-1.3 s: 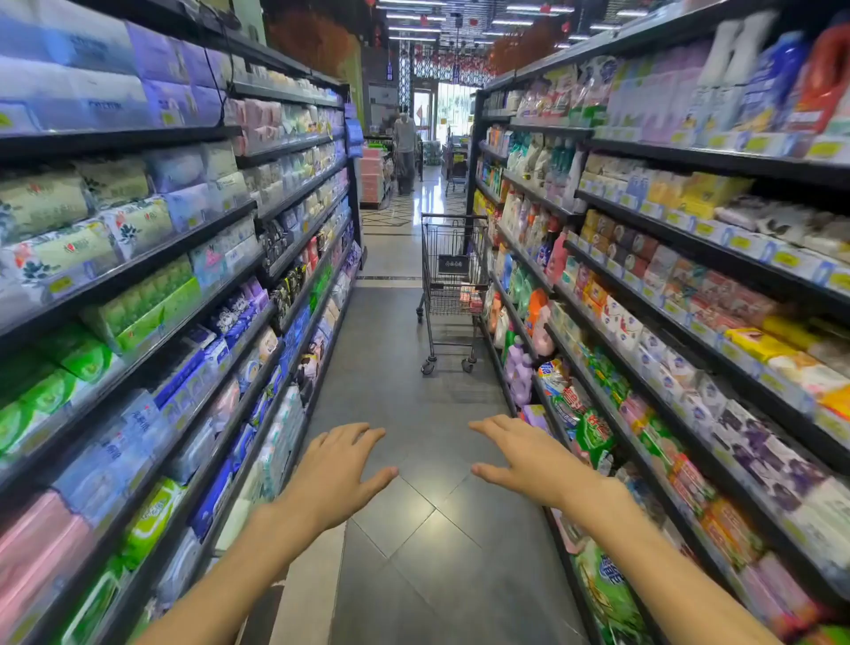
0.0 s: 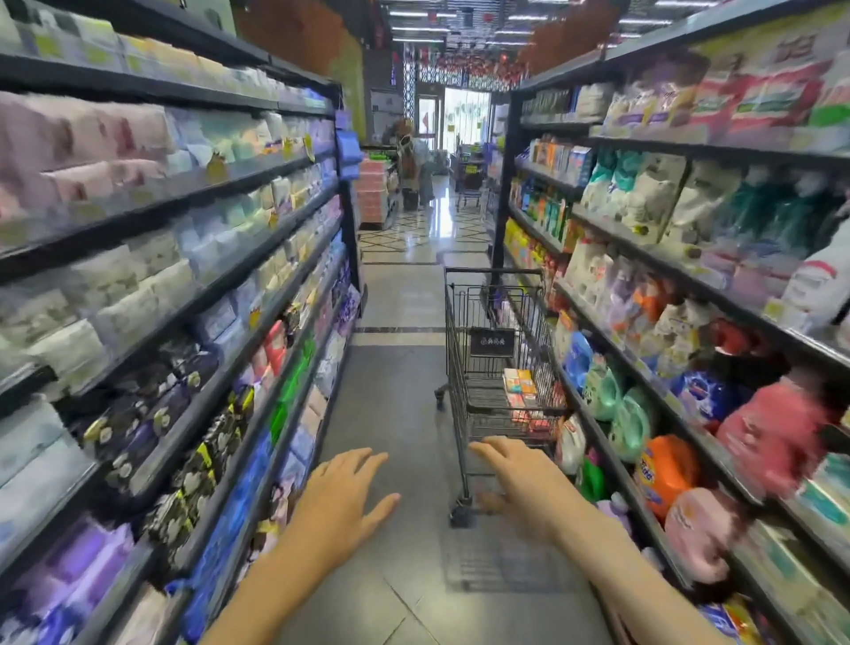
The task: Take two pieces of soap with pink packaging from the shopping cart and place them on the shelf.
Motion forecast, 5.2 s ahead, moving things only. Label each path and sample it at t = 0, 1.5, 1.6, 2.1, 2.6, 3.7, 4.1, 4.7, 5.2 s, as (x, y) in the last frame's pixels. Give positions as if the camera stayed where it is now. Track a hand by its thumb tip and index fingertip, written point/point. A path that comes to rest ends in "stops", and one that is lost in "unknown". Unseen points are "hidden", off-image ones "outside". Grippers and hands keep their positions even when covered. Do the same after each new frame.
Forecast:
pink and white soap box: (519, 416) (519, 416) (519, 416) (519, 416) (519, 416) (508, 414) (504, 411) (507, 392) (531, 341)
pink soap box: hidden (517, 412) (517, 412) (517, 412) (517, 412) (518, 410) (516, 413) (513, 397) (519, 337)
left hand: (398, 495)/(385, 457) (499, 275)/(507, 273) (503, 279)/(512, 279) (509, 323)/(519, 329) (506, 394)/(518, 396) (496, 401)/(514, 397) (498, 399)/(516, 398) (505, 379)/(517, 379) (523, 317)/(534, 323)
right hand: (477, 489)/(472, 442) (515, 275)/(529, 271) (518, 276)/(534, 274) (517, 329)/(531, 337) (513, 387)/(521, 393) (511, 408)/(525, 413) (509, 410)/(524, 417) (509, 396)/(518, 400) (514, 333)/(523, 338)

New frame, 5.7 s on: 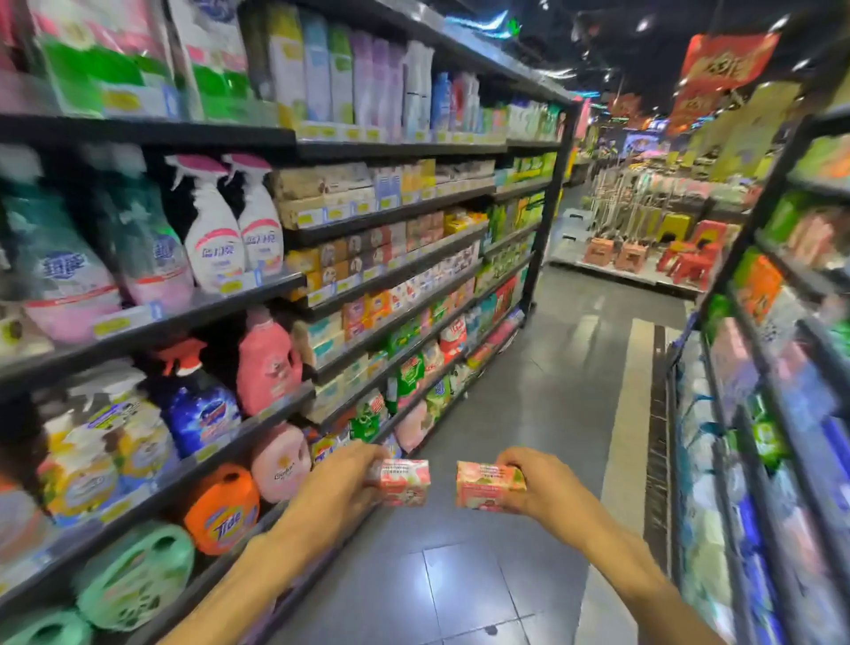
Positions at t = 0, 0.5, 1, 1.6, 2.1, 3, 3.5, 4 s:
pink and white soap box: (400, 481) (552, 364) (550, 280) (522, 228) (475, 216) (444, 227) stops
pink soap box: (489, 485) (626, 380) (604, 294) (554, 233) (494, 217) (456, 216) (449, 225) (446, 230)
left hand: (391, 495)/(391, 465) (532, 378)/(534, 356) (537, 287)/(540, 275) (514, 233)/(511, 224) (466, 224)/(460, 214) (435, 234)/(427, 228) stops
right hand: (493, 502)/(498, 478) (632, 390)/(630, 374) (609, 300)/(608, 292) (559, 238)/(556, 229) (498, 221)/(493, 213) (459, 216)/(452, 209) (451, 225)/(443, 218) (448, 229)/(440, 222)

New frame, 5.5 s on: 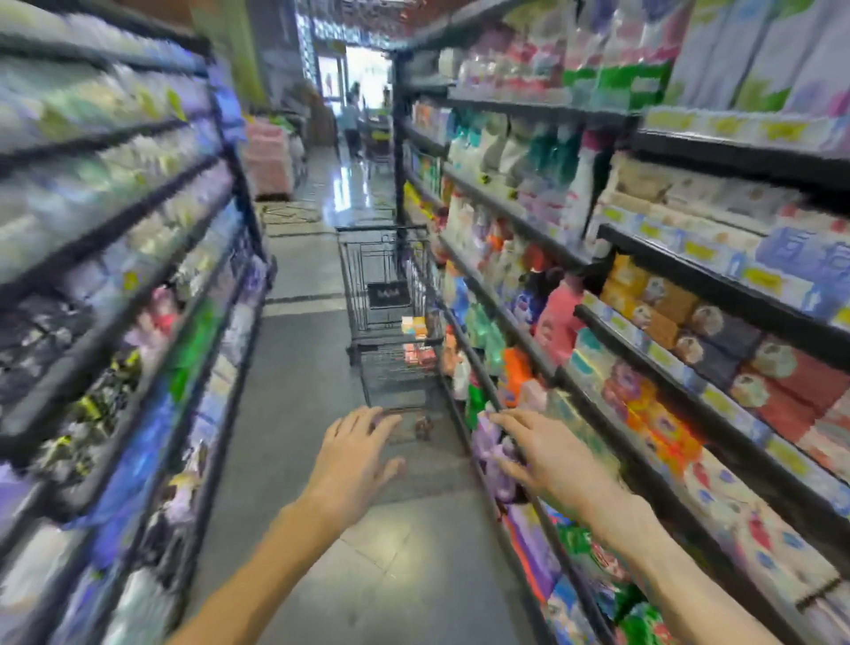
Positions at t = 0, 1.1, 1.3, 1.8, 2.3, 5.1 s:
left hand: (402, 459)/(396, 420) (238, 283)/(231, 276) (256, 257)/(250, 253) (327, 232)/(331, 227) (386, 243)/(396, 238) (391, 343)/(403, 343)
right hand: (493, 459)/(495, 427) (289, 273)/(289, 257) (300, 256)/(302, 242) (355, 238)/(364, 229) (401, 241)/(414, 234) (400, 358)/(406, 358)

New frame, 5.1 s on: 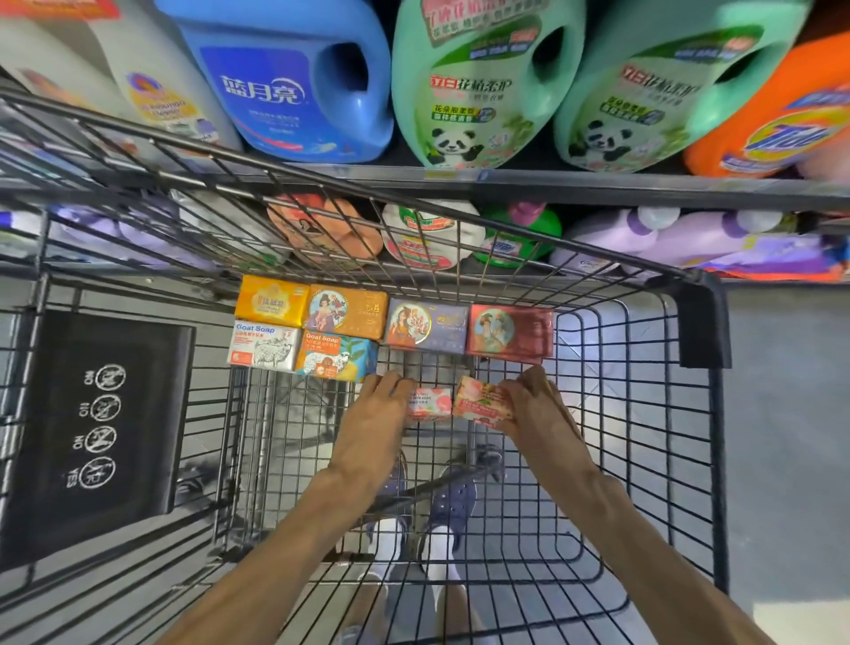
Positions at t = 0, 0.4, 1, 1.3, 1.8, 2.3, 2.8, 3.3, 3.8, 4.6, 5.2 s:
pink and white soap box: (425, 402) (445, 397) hidden hidden hidden hidden hidden hidden hidden hidden hidden
pink soap box: (483, 403) (555, 418) hidden hidden hidden hidden hidden hidden hidden hidden hidden
left hand: (396, 429)/(412, 386) (413, 421)/(431, 378) unknown
right hand: (506, 416)/(500, 396) (576, 431)/(571, 406) unknown

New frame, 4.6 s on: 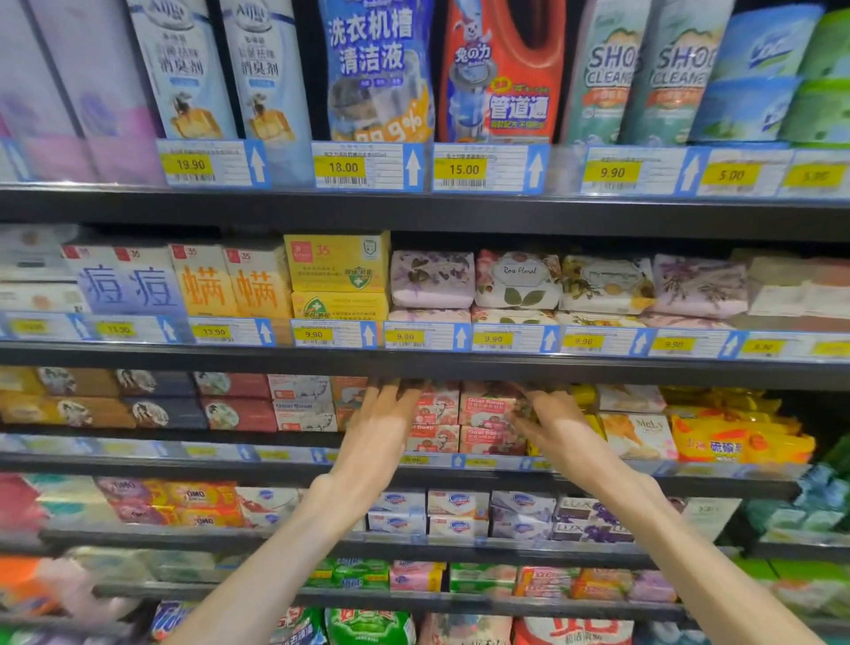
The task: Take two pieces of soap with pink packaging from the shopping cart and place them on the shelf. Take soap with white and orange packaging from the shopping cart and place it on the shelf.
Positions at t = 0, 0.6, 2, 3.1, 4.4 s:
right hand: (509, 417)/(515, 406) (516, 417)/(520, 396) outside unknown

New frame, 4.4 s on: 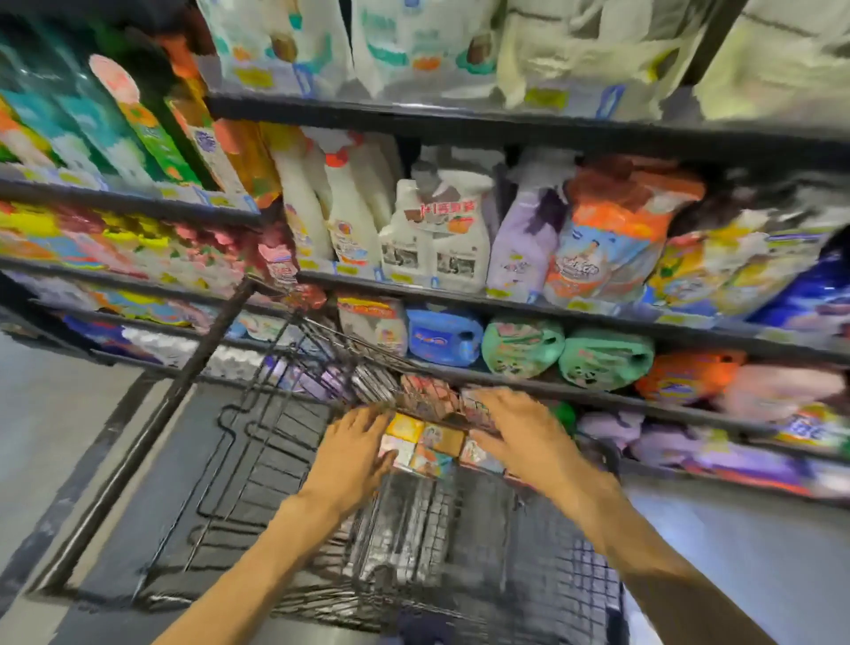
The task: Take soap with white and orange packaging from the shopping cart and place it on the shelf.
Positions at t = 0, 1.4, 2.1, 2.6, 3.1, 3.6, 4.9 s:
white soap box: (396, 452) (400, 459) (400, 461) (400, 461) (428, 463) (595, 509) hidden
orange and blue soap box: (432, 463) (428, 458) (429, 466) (428, 473) (470, 485) (682, 619) hidden
left hand: (394, 450)/(389, 413) (380, 452)/(393, 439) (383, 455)/(390, 441) (371, 464)/(389, 440) (404, 458)/(419, 441) (566, 509)/(598, 487) unknown
right hand: (469, 427)/(473, 390) (435, 476)/(440, 452) (431, 480)/(441, 455) (432, 496)/(433, 469) (480, 515)/(489, 485) (683, 640)/(706, 615) unknown

